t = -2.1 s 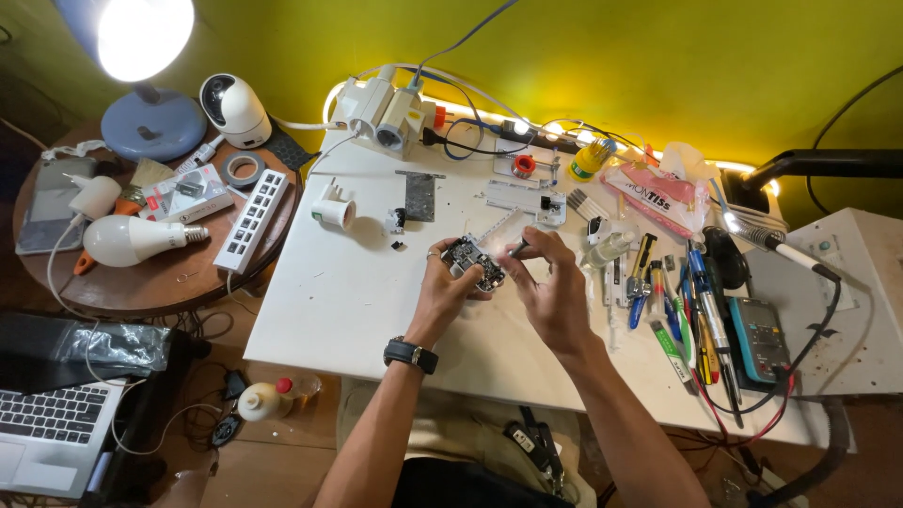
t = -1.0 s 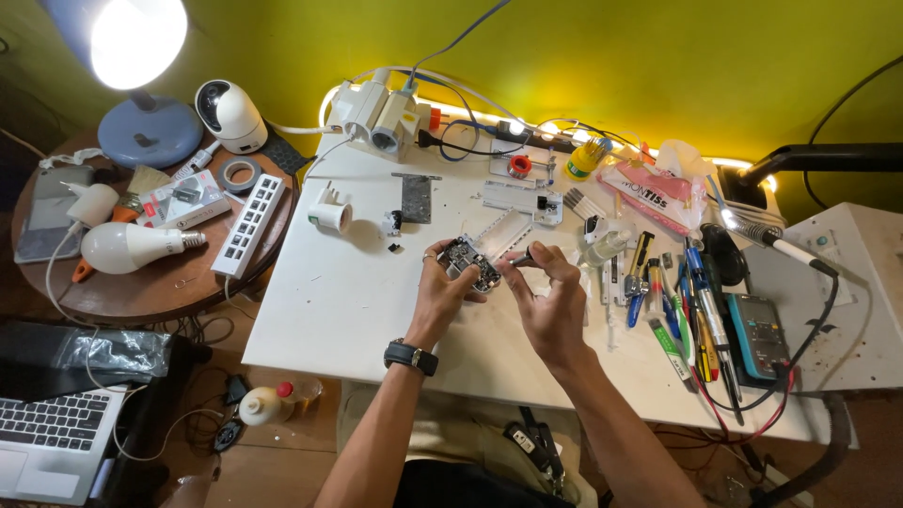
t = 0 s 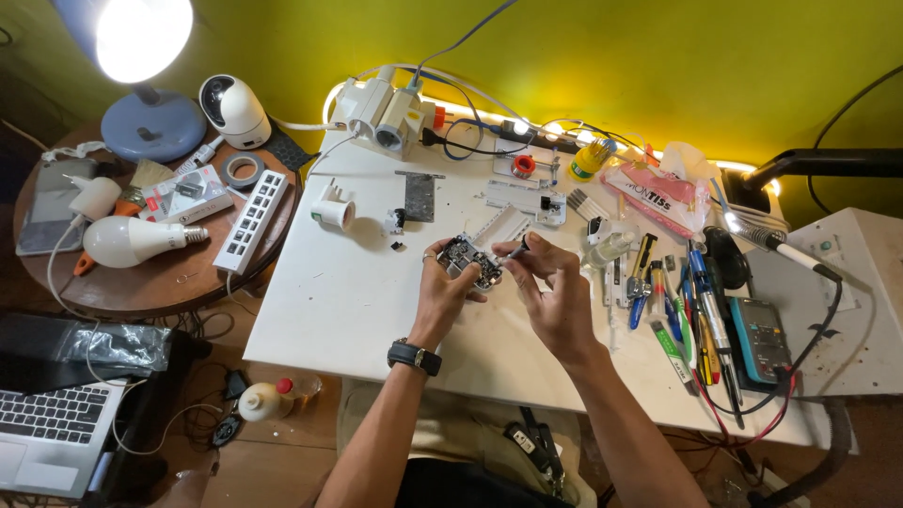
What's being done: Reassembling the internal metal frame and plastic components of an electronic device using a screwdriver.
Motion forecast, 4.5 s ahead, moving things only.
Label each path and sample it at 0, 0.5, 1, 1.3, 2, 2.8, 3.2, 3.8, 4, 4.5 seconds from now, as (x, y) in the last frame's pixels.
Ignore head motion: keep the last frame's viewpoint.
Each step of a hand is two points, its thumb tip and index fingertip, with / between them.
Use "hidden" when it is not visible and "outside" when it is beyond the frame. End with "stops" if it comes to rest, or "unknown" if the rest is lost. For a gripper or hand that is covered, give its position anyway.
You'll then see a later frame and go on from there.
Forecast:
circuit board assembly with metal frame: (480, 253) (479, 253) (479, 253) (477, 251) (480, 241) (483, 231) (480, 219) (481, 217) (486, 217) (501, 209)
silver precision screwdriver: (514, 253) (512, 259) (524, 260) (518, 252) (526, 248) (554, 252) (551, 247) (560, 254) (563, 254) (598, 266)
left hand: (479, 268)/(455, 242) (474, 268)/(450, 242) (475, 268)/(451, 242) (475, 266)/(450, 241) (480, 261)/(450, 238) (483, 256)/(450, 227) (478, 243)/(443, 215) (480, 243)/(444, 216) (484, 246)/(449, 217) (479, 227)/(460, 201)
right hand: (506, 262)/(532, 234) (497, 266)/(529, 242) (506, 263)/(545, 249) (517, 260)/(540, 236) (513, 258)/(545, 234) (536, 257)/(591, 240) (537, 253)/(592, 234) (542, 260)/(609, 252) (545, 262)/(613, 255) (594, 252)/(648, 220)

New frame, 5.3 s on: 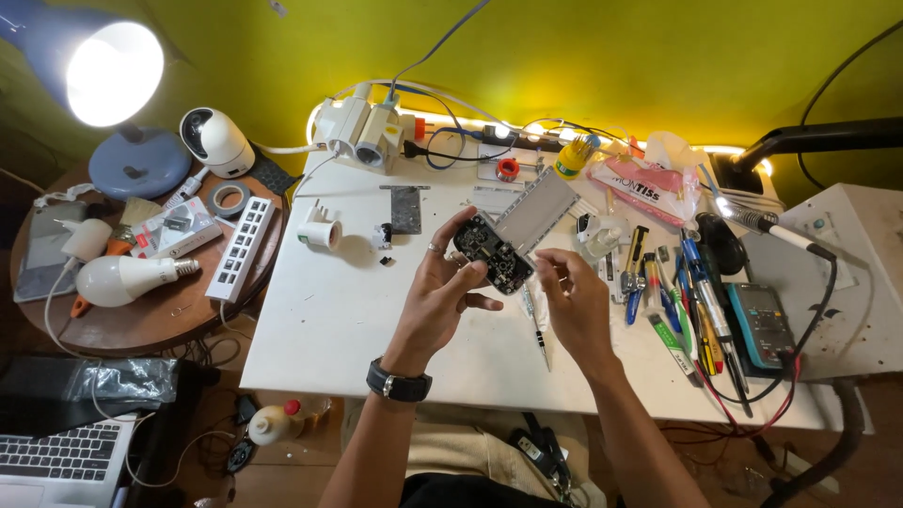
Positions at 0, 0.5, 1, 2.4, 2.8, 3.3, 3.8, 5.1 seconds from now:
circuit board assembly with metal frame: (509, 237) (511, 244) (484, 261) (449, 305) (444, 304) (444, 297) (445, 297) (459, 314)
left hand: (481, 263)/(469, 206) (480, 261)/(475, 216) (466, 276)/(457, 251) (426, 317)/(414, 286) (421, 319)/(406, 287) (418, 313)/(405, 281) (407, 316)/(409, 279) (428, 286)/(414, 262)
right hand: (542, 262)/(538, 256) (527, 271)/(521, 268) (489, 285)/(488, 285) (421, 218)/(417, 210) (424, 213)/(421, 207) (420, 207)/(415, 202) (418, 205)/(418, 205) (505, 278)/(501, 270)

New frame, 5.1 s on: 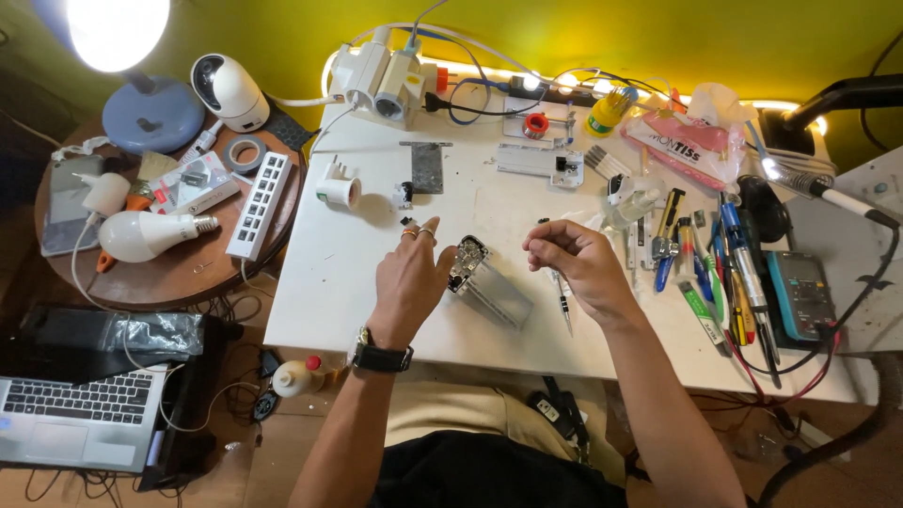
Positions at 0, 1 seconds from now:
silver precision screwdriver: (560, 289) (556, 262)
left hand: (453, 251)/(438, 225) (456, 216)/(448, 212)
right hand: (534, 243)/(529, 234) (555, 260)/(558, 237)

